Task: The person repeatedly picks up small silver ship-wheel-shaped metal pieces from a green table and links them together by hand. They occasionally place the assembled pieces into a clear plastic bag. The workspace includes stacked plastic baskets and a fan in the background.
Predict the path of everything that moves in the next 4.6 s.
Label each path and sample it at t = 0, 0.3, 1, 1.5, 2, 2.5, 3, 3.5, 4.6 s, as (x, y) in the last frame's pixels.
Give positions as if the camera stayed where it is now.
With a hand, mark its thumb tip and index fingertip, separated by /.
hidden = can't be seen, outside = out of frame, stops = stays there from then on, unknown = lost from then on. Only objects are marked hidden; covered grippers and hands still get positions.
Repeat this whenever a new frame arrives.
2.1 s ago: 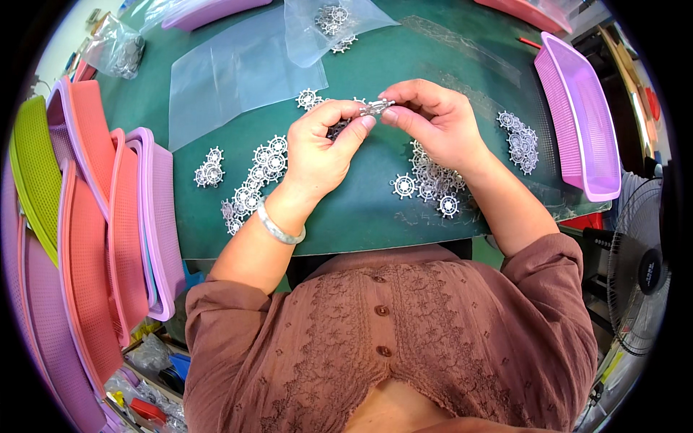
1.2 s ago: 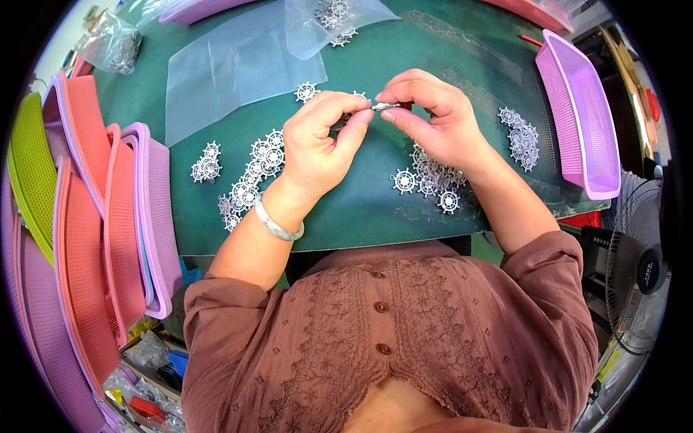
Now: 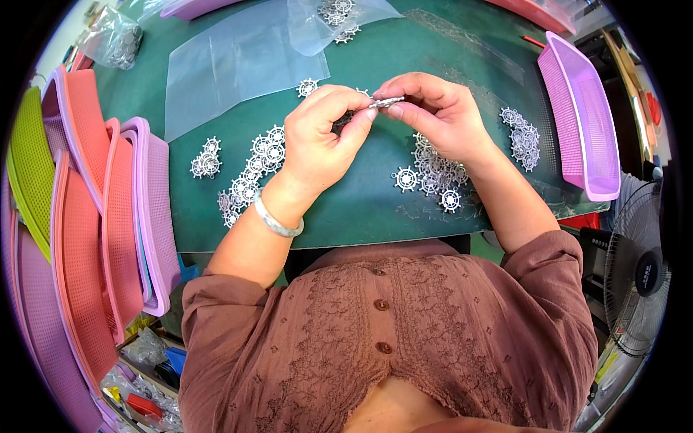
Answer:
left hand: (368, 113)/(367, 105) (369, 113)/(368, 100) (367, 106)/(368, 108) (361, 101)/(367, 107) (357, 98)/(366, 105) (358, 98)/(366, 102) (359, 98)/(367, 100) (354, 94)/(366, 99) (347, 90)/(358, 99)
right hand: (393, 109)/(385, 97) (393, 110)/(385, 97) (394, 106)/(384, 91) (394, 108)/(384, 84) (396, 105)/(385, 83) (395, 104)/(385, 84) (396, 105)/(385, 84) (392, 109)/(386, 91) (398, 111)/(396, 90)

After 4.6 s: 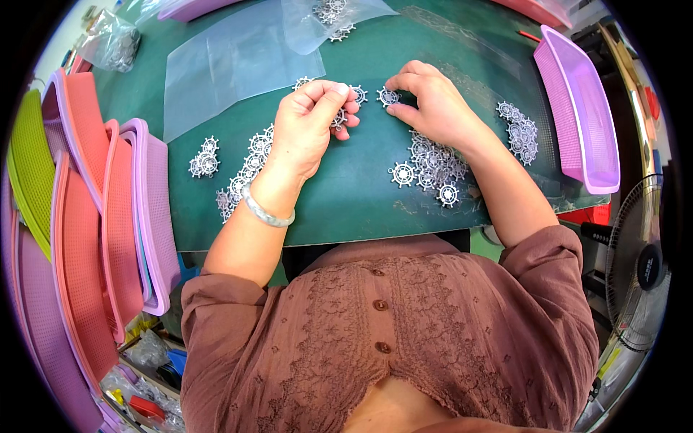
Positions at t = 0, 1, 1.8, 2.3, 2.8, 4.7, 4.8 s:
silver ship-wheel charm: (388, 96) (377, 96) (374, 96) (374, 97) (375, 97) (369, 97) (370, 97)
small bunch of silver ship-wheel charms: (338, 117) (350, 131) (349, 130) (349, 130) (349, 128) (330, 112) (331, 112)
left hand: (342, 86)/(353, 95) (365, 104)/(369, 111) (362, 103)/(366, 109) (362, 103)/(367, 111) (362, 104)/(366, 110) (361, 105)/(362, 98) (362, 106)/(363, 98)
right hand: (394, 107)/(392, 86) (391, 91)/(381, 90) (394, 89)/(379, 90) (393, 91)/(379, 90) (390, 96)/(378, 93) (383, 100)/(374, 79) (383, 101)/(373, 76)

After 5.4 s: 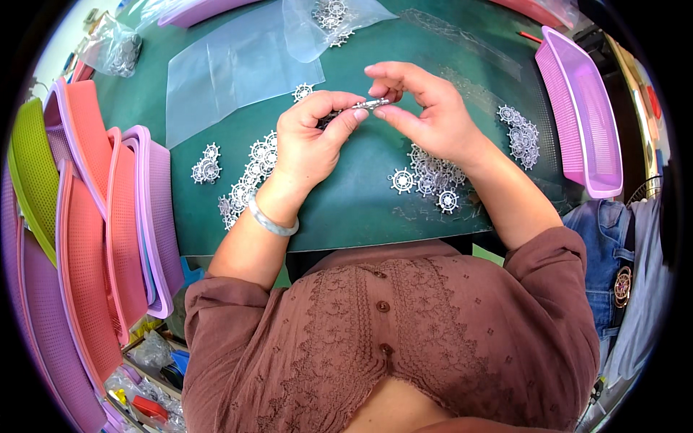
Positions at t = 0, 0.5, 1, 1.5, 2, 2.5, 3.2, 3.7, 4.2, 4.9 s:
small bunch of silver ship-wheel charms: (328, 120) (329, 125) (331, 124) (331, 118) (340, 127) (332, 120) (349, 129) (349, 133) stops
left hand: (357, 113)/(357, 102) (361, 115)/(359, 101) (361, 116)/(360, 100) (342, 101)/(352, 93) (340, 100)/(351, 98) (353, 108)/(364, 97) (347, 107)/(367, 100) (357, 110)/(367, 106) (352, 108)/(362, 109) (350, 105)/(364, 108)
right hand: (383, 106)/(373, 80) (382, 110)/(378, 102) (382, 114)/(379, 104) (379, 113)/(378, 99) (379, 113)/(375, 98) (383, 109)/(376, 98) (381, 109)/(374, 80) (389, 100)/(379, 68) (387, 88)/(375, 88) (384, 91)/(377, 102)

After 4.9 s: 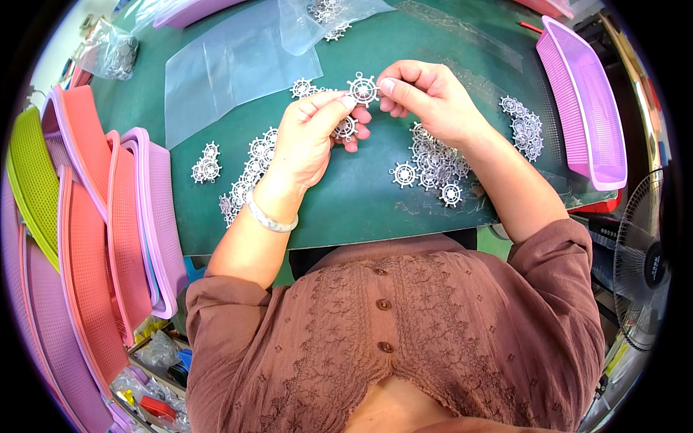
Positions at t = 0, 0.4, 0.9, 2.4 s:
small bunch of silver ship-wheel charms: (344, 128) (344, 128) (344, 126) (331, 115)
left hand: (349, 99)/(363, 102) (347, 97)/(363, 106) (347, 98)/(363, 105) (345, 97)/(346, 87)
right hand: (383, 83)/(377, 95) (383, 84)/(378, 95) (384, 93)/(383, 89) (388, 89)/(385, 82)

